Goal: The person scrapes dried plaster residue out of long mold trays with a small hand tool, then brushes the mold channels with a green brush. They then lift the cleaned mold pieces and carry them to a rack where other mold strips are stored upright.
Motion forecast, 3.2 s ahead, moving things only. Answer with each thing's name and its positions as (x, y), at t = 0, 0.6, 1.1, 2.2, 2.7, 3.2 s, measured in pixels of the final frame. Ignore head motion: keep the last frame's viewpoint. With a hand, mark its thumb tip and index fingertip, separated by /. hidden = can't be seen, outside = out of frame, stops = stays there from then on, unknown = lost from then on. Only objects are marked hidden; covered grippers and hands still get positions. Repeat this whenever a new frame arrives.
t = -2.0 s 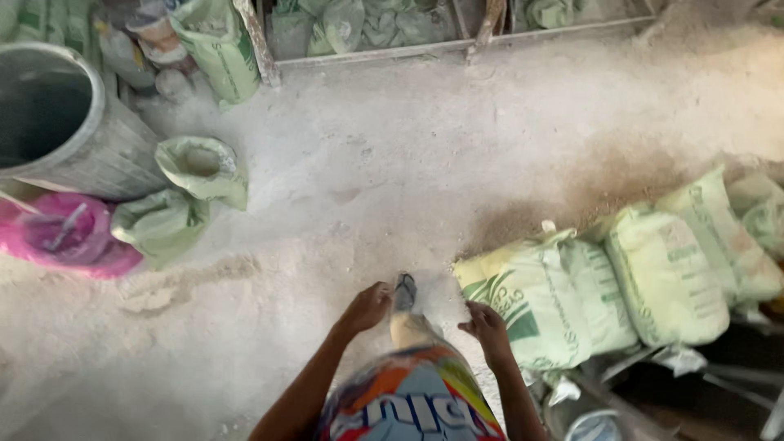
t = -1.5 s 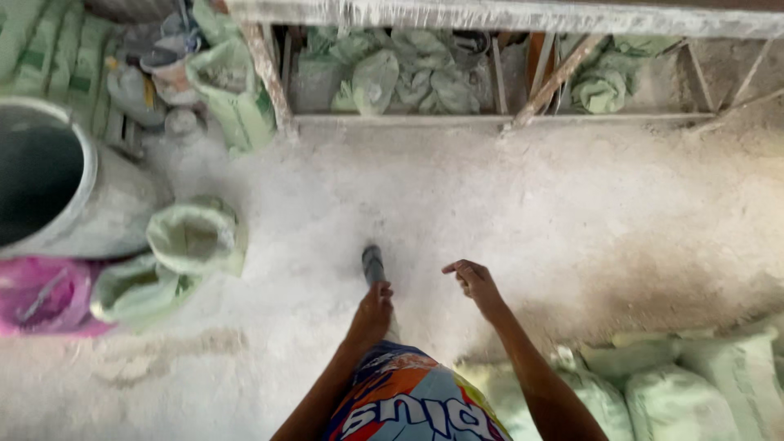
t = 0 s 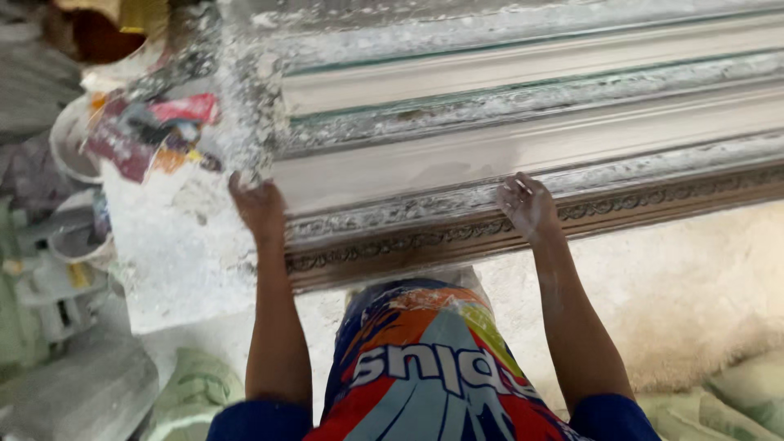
long white plaster molding strip: (539, 146) (545, 140) (545, 137) (569, 138) (590, 140) (625, 113)
left hand: (268, 176)/(233, 163) (268, 186)/(254, 174) (256, 187)/(250, 181) (505, 155)/(511, 171) (451, 169)/(453, 184) (447, 138)/(444, 151)
right hand: (524, 172)/(516, 172) (530, 156)/(524, 160) (533, 143)/(526, 155) (513, 138)/(495, 164) (758, 130)/(733, 135) outside

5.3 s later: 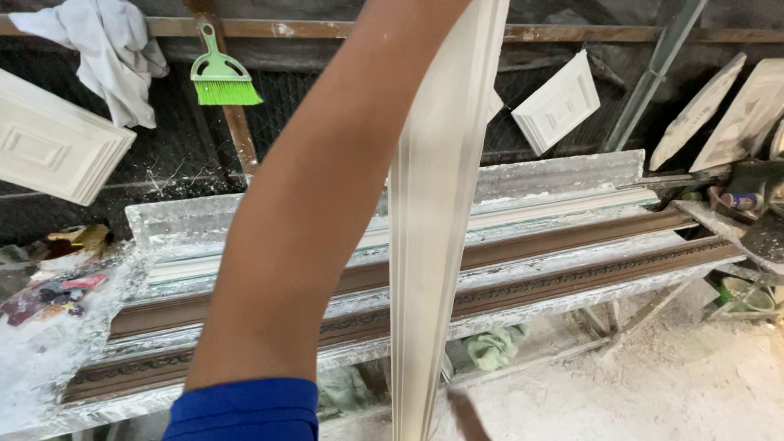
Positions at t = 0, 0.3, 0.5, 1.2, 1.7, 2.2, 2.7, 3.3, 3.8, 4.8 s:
long white plaster molding strip: (431, 208) (453, 252) (485, 254) (593, 343) outside hidden hidden hidden hidden hidden
right hand: (442, 378)/(433, 375) (443, 326)/(455, 303) (467, 308)/(474, 295) (573, 337)/(616, 342) unknown

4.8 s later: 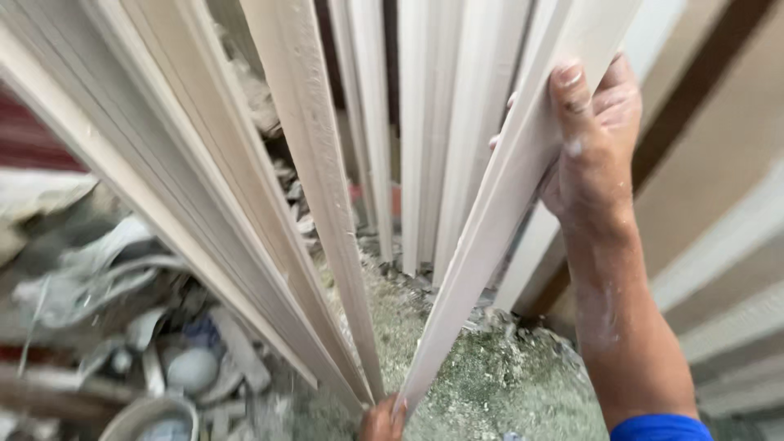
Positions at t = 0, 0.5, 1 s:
long white plaster molding strip: (514, 172) (440, 11) outside
right hand: (572, 71)/(560, 57) outside outside

